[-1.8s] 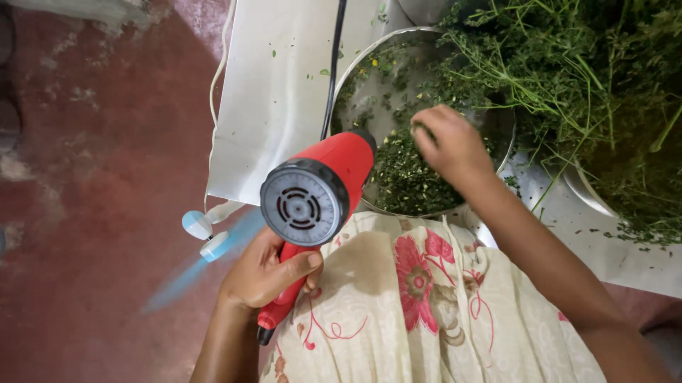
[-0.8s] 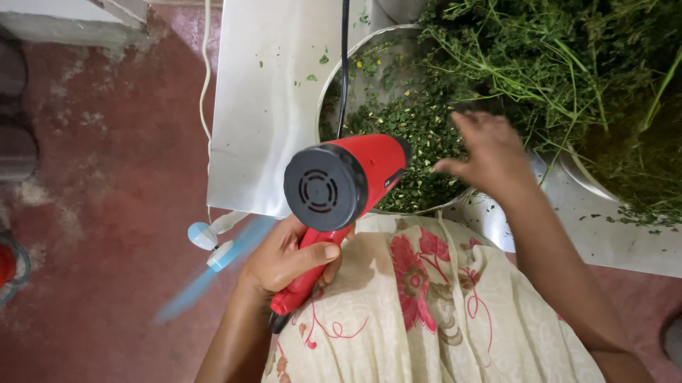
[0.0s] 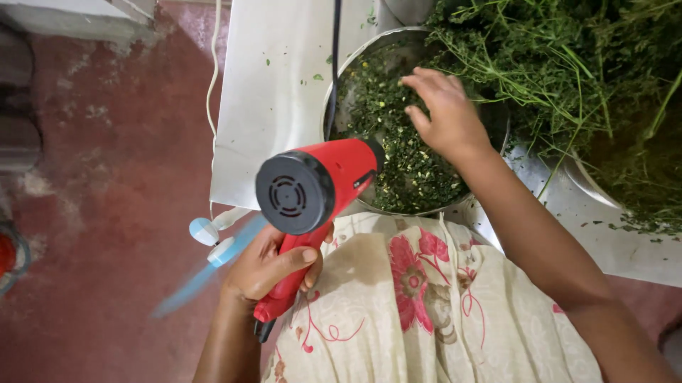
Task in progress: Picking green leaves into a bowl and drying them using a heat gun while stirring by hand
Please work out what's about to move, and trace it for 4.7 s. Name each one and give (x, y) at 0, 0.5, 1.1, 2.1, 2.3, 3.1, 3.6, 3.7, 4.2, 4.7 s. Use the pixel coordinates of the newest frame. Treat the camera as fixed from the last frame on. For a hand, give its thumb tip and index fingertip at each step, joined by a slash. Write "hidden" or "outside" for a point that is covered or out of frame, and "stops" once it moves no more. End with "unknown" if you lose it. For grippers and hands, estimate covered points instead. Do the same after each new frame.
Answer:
red heat gun: (314, 191) (302, 206) (316, 201) (318, 199) (331, 190) (408, 160) (366, 139) (353, 153) (314, 191) (313, 191)
pile of small green leaves: (403, 144) (407, 126) (409, 147) (422, 141) (422, 141) (422, 141) (422, 141) (425, 144) (418, 134) (405, 150)
left hand: (317, 252)/(323, 247) (305, 263)/(310, 258) (316, 261)/(319, 252) (322, 265)/(336, 249) (335, 261)/(350, 239) (404, 225)/(416, 206) (371, 202)/(374, 186) (357, 217)/(362, 198) (328, 253)/(335, 242) (326, 251)/(330, 243)
right hand: (410, 111)/(403, 82) (395, 177)/(383, 155) (390, 150)/(379, 92) (511, 138)/(498, 154) (516, 168)/(508, 190) (515, 184)/(500, 203) (464, 179)/(462, 155) (451, 183)/(449, 139) (407, 163)/(390, 139) (399, 158)/(403, 102)

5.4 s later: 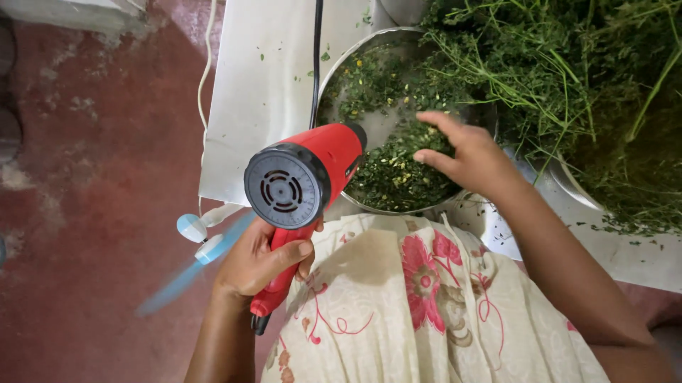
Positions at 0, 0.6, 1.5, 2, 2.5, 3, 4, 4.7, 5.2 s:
red heat gun: (302, 186) (367, 192) (216, 196) (182, 195) (268, 83) (292, 10) (333, 8) stops
pile of small green leaves: (403, 160) (418, 127) (402, 142) (415, 134) (397, 151) (397, 151) (399, 138) (420, 146) (406, 143)
left hand: (314, 246)/(319, 239) (355, 251)/(356, 241) (238, 277)/(269, 245) (215, 278)/(246, 201) (281, 140)/(270, 112) (304, 51)/(275, 23) (444, 168)/(434, 127) (412, 157)/(409, 126) (385, 156)/(391, 127)
right hand: (425, 160)/(420, 120) (494, 130)/(496, 136) (389, 163)/(376, 139) (355, 183)/(340, 160) (425, 180)/(422, 176) (462, 215)/(455, 209) (594, 236)/(581, 228) (592, 231)/(583, 224) (563, 216)/(554, 211)

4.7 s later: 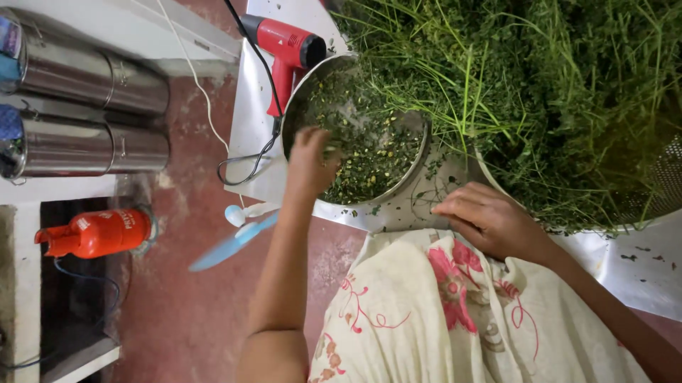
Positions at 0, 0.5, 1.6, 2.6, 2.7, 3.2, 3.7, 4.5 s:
pile of small green leaves: (360, 149) (361, 147) (360, 142) (362, 146) (359, 144) (353, 145) (351, 143) (348, 143)
left hand: (341, 157)/(332, 132) (332, 158)/(334, 134) (365, 164)/(368, 146) (341, 141)/(348, 120) (338, 137)/(345, 112) (340, 149)/(347, 130) (336, 159)/(344, 144) (329, 155)/(337, 145)
right hand: (442, 220)/(434, 213) (425, 206)/(418, 201) (404, 189)/(400, 185) (408, 192)/(403, 189) (410, 191)/(404, 189) (356, 163)/(358, 129) (361, 142)/(362, 142) (354, 151)/(351, 132)

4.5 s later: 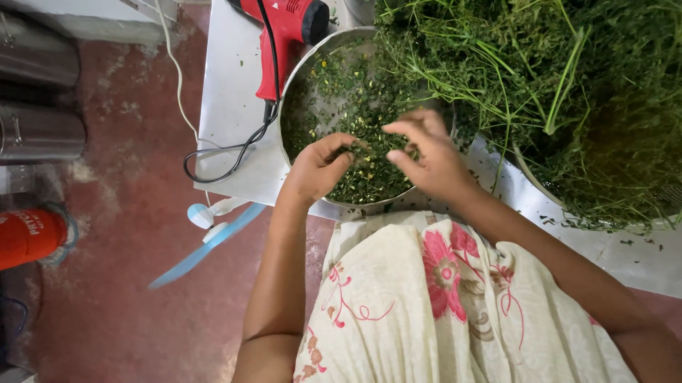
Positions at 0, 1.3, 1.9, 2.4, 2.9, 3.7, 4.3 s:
left hand: (354, 156)/(364, 144) (354, 144)/(357, 134) (368, 157)/(369, 141) (374, 150)/(366, 149) (361, 144)/(356, 144) (352, 144)/(353, 138) (359, 153)/(357, 130)
right hand: (392, 152)/(388, 131) (387, 158)/(386, 157) (390, 159)/(386, 156) (379, 163)/(380, 141) (381, 160)/(379, 159) (403, 139)/(394, 129) (386, 146)/(379, 137)

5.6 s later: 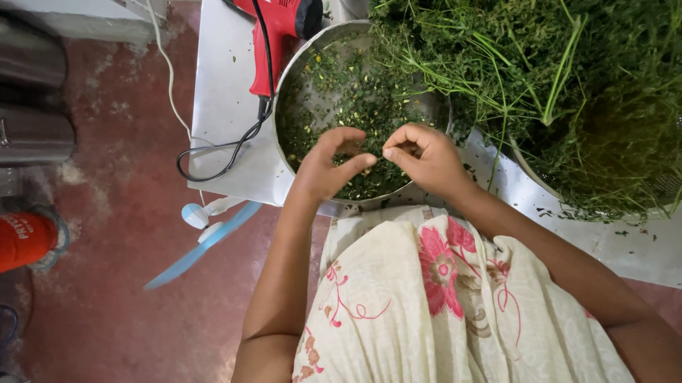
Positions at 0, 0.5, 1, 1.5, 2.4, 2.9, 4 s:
left hand: (373, 156)/(363, 133) (353, 139)/(352, 131) (362, 140)/(363, 141) (353, 136)/(356, 135) (342, 149)/(344, 138) (327, 149)/(329, 142) (339, 157)/(340, 153)
right hand: (386, 150)/(387, 148) (423, 174)/(427, 173) (453, 177)/(455, 172) (370, 149)/(364, 144) (343, 146)/(346, 150) (352, 147)/(353, 151) (346, 148)/(352, 152)

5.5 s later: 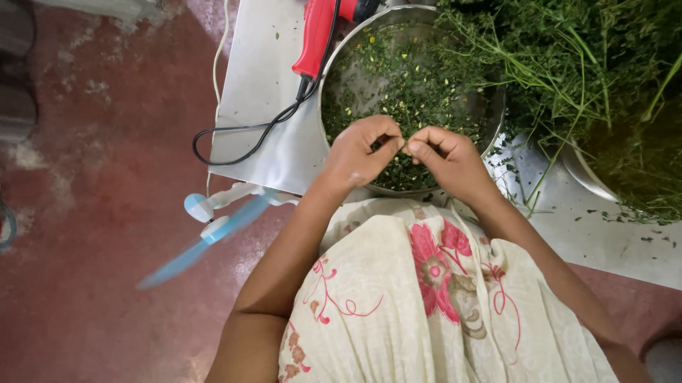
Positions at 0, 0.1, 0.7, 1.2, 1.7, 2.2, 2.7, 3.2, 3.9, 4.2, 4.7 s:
pile of small green leaves: (416, 109) (416, 109) (398, 124) (411, 111) (400, 122) (394, 124) (411, 111) (410, 114) (410, 109) (412, 107) (402, 120)
left hand: (399, 139)/(402, 140) (390, 136)/(393, 136) (298, 143)/(292, 121) (396, 148)/(397, 137) (381, 136)/(374, 142) (288, 144)/(282, 125) (401, 153)/(403, 127) (384, 141)/(385, 137) (402, 150)/(398, 146) (399, 152)/(397, 147) (364, 145)/(362, 143)
right hand: (409, 142)/(407, 151) (407, 147)/(406, 156) (419, 147)/(417, 131) (414, 146)/(416, 140) (414, 148)/(416, 144) (404, 153)/(401, 135) (411, 147)/(412, 141) (419, 141)/(417, 134) (416, 150)/(411, 142) (403, 155)/(402, 140) (406, 154)/(406, 159)

